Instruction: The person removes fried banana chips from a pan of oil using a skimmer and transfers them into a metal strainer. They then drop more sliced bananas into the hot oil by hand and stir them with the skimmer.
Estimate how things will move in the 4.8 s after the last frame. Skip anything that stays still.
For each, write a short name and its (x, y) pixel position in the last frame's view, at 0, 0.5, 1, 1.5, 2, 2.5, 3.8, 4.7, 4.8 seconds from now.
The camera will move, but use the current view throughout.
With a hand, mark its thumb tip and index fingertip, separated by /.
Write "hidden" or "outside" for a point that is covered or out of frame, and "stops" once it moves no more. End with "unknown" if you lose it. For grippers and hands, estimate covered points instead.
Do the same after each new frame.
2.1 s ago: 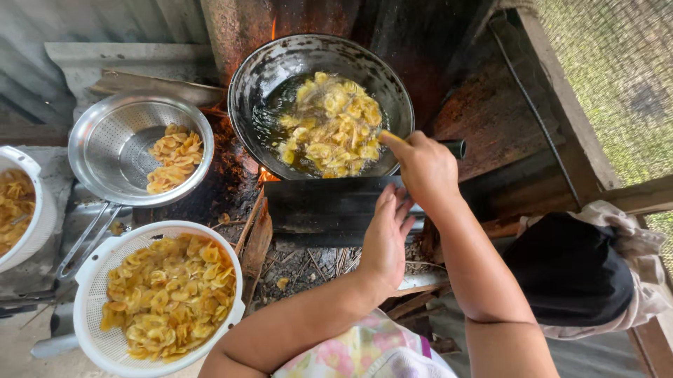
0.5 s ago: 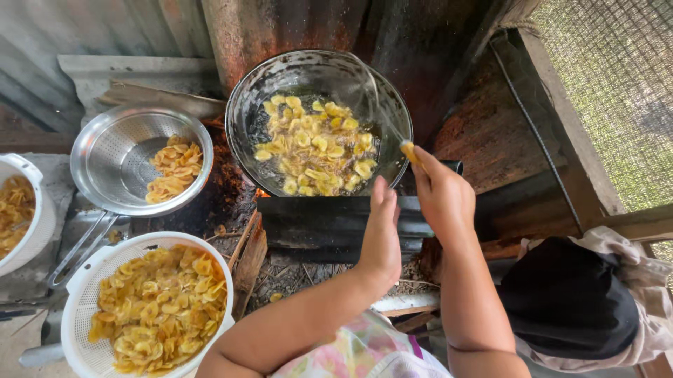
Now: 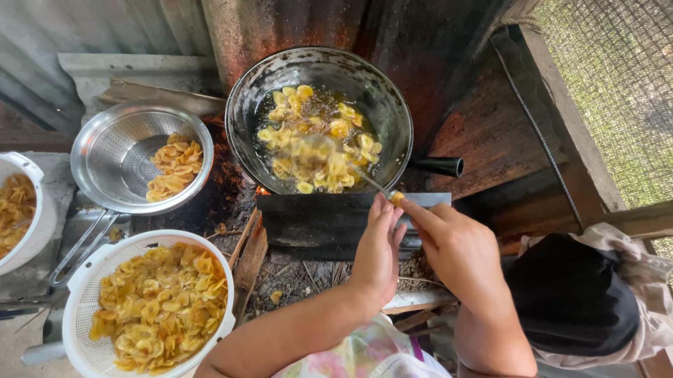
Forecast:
wire skimmer with yellow handle: (368, 180) (373, 164) (368, 150) (339, 146) (352, 151) (375, 138) (332, 160) (348, 148) (364, 150)
batch of yellow banana slices: (318, 141) (321, 140) (320, 140) (311, 142) (313, 139) (304, 126) (290, 138) (312, 142) (310, 138)
left hand: (384, 208)/(385, 192) (399, 208)/(403, 196) (396, 206)/(385, 179) (369, 190)/(359, 172) (376, 212)/(380, 197) (361, 212)/(367, 195) (352, 227)/(367, 211) (350, 221)/(363, 209) (360, 225)/(372, 212)
right hand: (415, 224)/(401, 198) (414, 211)/(400, 184) (394, 186)/(396, 166) (363, 176)/(350, 149) (386, 200)/(374, 167) (404, 191)/(406, 172) (356, 210)/(352, 181) (397, 202)/(373, 167) (420, 211)/(395, 175)

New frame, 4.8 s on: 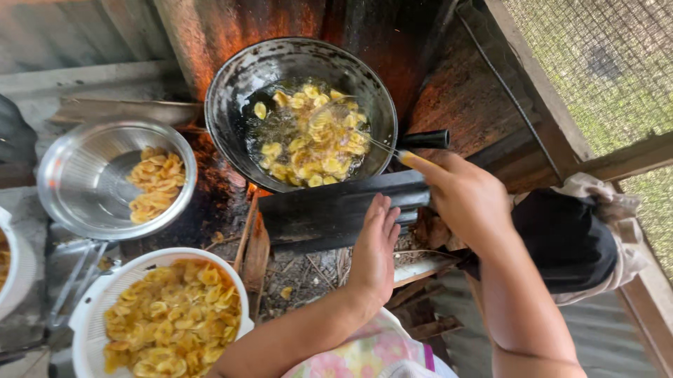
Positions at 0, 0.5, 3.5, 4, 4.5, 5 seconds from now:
wire skimmer with yellow handle: (371, 140) (394, 172) (337, 167) (341, 147) (353, 165) (379, 174)
batch of yellow banana slices: (316, 136) (323, 118) (298, 144) (301, 130) (304, 126) (299, 124)
left hand: (376, 213)/(381, 198) (398, 211)/(409, 196) unknown
right hand: (435, 190)/(407, 160) (456, 213)/(438, 186) (384, 209)/(372, 188) (378, 184)/(368, 164) (398, 205)/(388, 183) (440, 223)/(428, 197)

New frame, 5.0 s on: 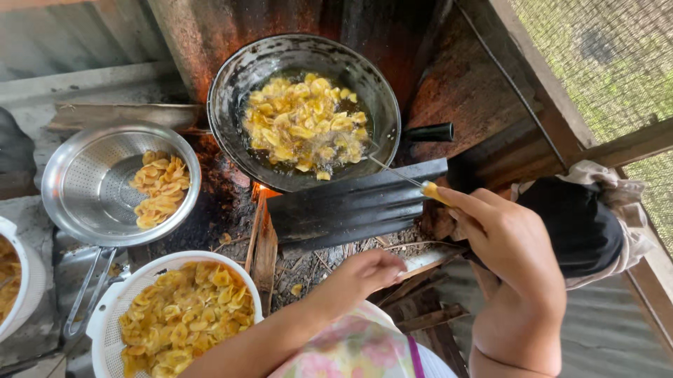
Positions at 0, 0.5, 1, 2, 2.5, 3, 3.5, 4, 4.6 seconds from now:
wire skimmer with yellow handle: (387, 168) (390, 125) (368, 107) (355, 158) (316, 125) (363, 176) (359, 149) (366, 140) (352, 141)
batch of yellow banana slices: (304, 122) (305, 124) (292, 128) (300, 123) (293, 135) (303, 136) (298, 122) (306, 129) (295, 131)
left hand: (397, 271)/(405, 266) (403, 196)/(396, 182) (382, 183)/(371, 166) (387, 217)/(387, 203) (362, 210)/(354, 193) (388, 223)/(387, 207) (391, 220)/(391, 203) (388, 208)/(380, 190) (382, 204)/(373, 187)
right hand: (452, 214)/(438, 189) (412, 167)/(415, 150) (393, 142)/(395, 124) (395, 197)/(390, 176) (343, 141)/(344, 126) (407, 201)/(396, 181) (405, 190)/(399, 169) (403, 177)/(403, 163) (392, 176)/(387, 156)

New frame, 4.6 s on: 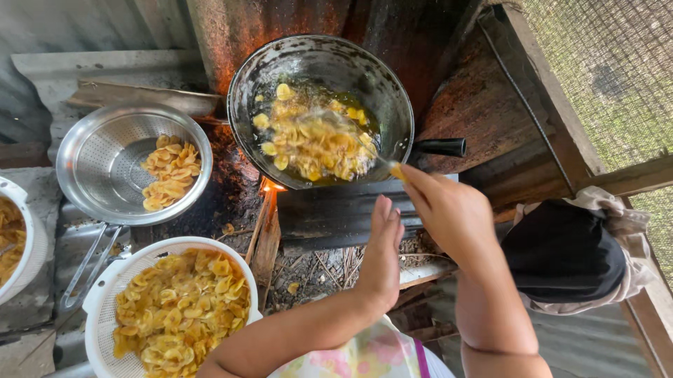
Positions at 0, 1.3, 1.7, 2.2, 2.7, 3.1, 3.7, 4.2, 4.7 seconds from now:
wire skimmer with yellow handle: (368, 150) (393, 129) (370, 159) (386, 191) (401, 176) (391, 144) (356, 160) (373, 156) (370, 144)
batch of yellow banana slices: (314, 134) (318, 131) (318, 136) (316, 131) (320, 128) (315, 128) (320, 135) (320, 121) (320, 132)
left hand: (391, 215)/(382, 198) (387, 213)/(386, 197) (385, 215)/(377, 197) (397, 231)/(393, 214) (427, 237)/(425, 218) (415, 224)/(408, 207) (376, 230)/(382, 211) (395, 227)/(395, 213) (395, 222)/(385, 200)
right hand: (404, 188)/(401, 168) (423, 167)/(425, 152) (406, 198)/(406, 180) (431, 235)/(426, 213) (445, 216)/(437, 196) (421, 181)/(424, 166) (383, 195)/(381, 179) (417, 189)/(413, 171) (402, 184)/(404, 170)

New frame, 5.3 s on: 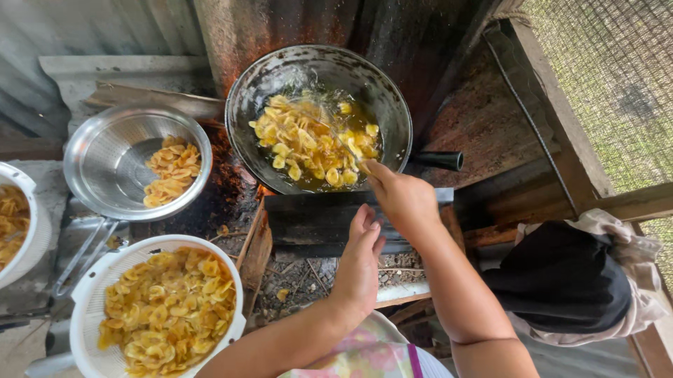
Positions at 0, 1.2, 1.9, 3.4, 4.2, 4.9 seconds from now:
wire skimmer with yellow handle: (347, 150) (372, 157) (319, 156) (341, 157) (362, 181) (397, 151)
metal strainer with long handle: (137, 163) (137, 163) (137, 163) outside outside (63, 92)
batch of yellow banana slices: (314, 138) (314, 145) (291, 146) (301, 142) (295, 137) (303, 129)
left hand: (372, 227)/(368, 207) (363, 244)/(368, 219) (92, 232)/(72, 229) outside outside (86, 258)/(85, 250)
right hand: (371, 179)/(369, 164) (399, 196)/(401, 183) (354, 197)/(352, 179) (393, 209)/(395, 192) (414, 241)/(419, 216) (433, 205)/(444, 186)

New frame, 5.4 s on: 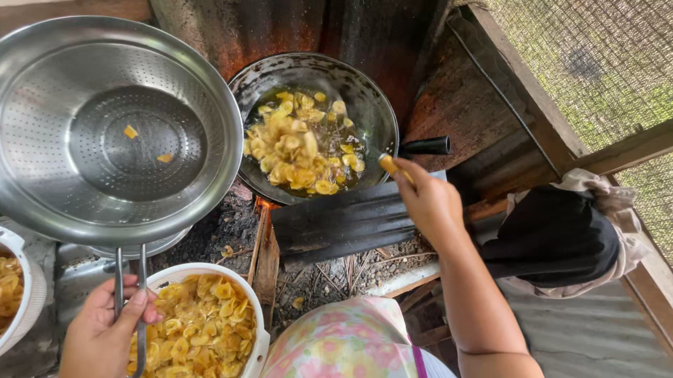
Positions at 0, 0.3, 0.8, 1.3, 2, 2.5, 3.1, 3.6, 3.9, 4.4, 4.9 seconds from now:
wire skimmer with yellow handle: (365, 143) (364, 121) (357, 188) (365, 167) (359, 133) (309, 162) (351, 169) (367, 161) (341, 160) (363, 163) (389, 142)
metal strainer with long handle: (118, 133) (112, 130) (120, 112) (133, 117) (119, 122) (108, 132) (104, 129) (128, 126) (120, 124) (129, 123) (117, 125)
batch of yellow banana slices: (301, 143) (300, 144) (308, 151) (312, 136) (299, 146) (294, 151) (302, 155) (310, 150) (312, 146) (316, 142) (320, 140)
left hand: (141, 295)/(139, 281) (139, 294)/(134, 279) (154, 273)/(144, 259) (164, 284)/(155, 268) (152, 297)/(143, 280) (147, 299)/(136, 284) (141, 299)/(131, 285) (156, 295)/(145, 279) (155, 293)/(143, 277) (161, 284)/(149, 269) (154, 291)/(141, 277)
right hand: (396, 180)/(399, 166) (390, 157)/(393, 142) (411, 229)/(397, 207) (416, 211)/(400, 190) (397, 182)/(399, 166) (341, 188)/(329, 170) (400, 200)/(383, 181) (411, 205)/(401, 184) (386, 203)/(372, 180) (409, 203)/(394, 181) (420, 191)/(416, 171)

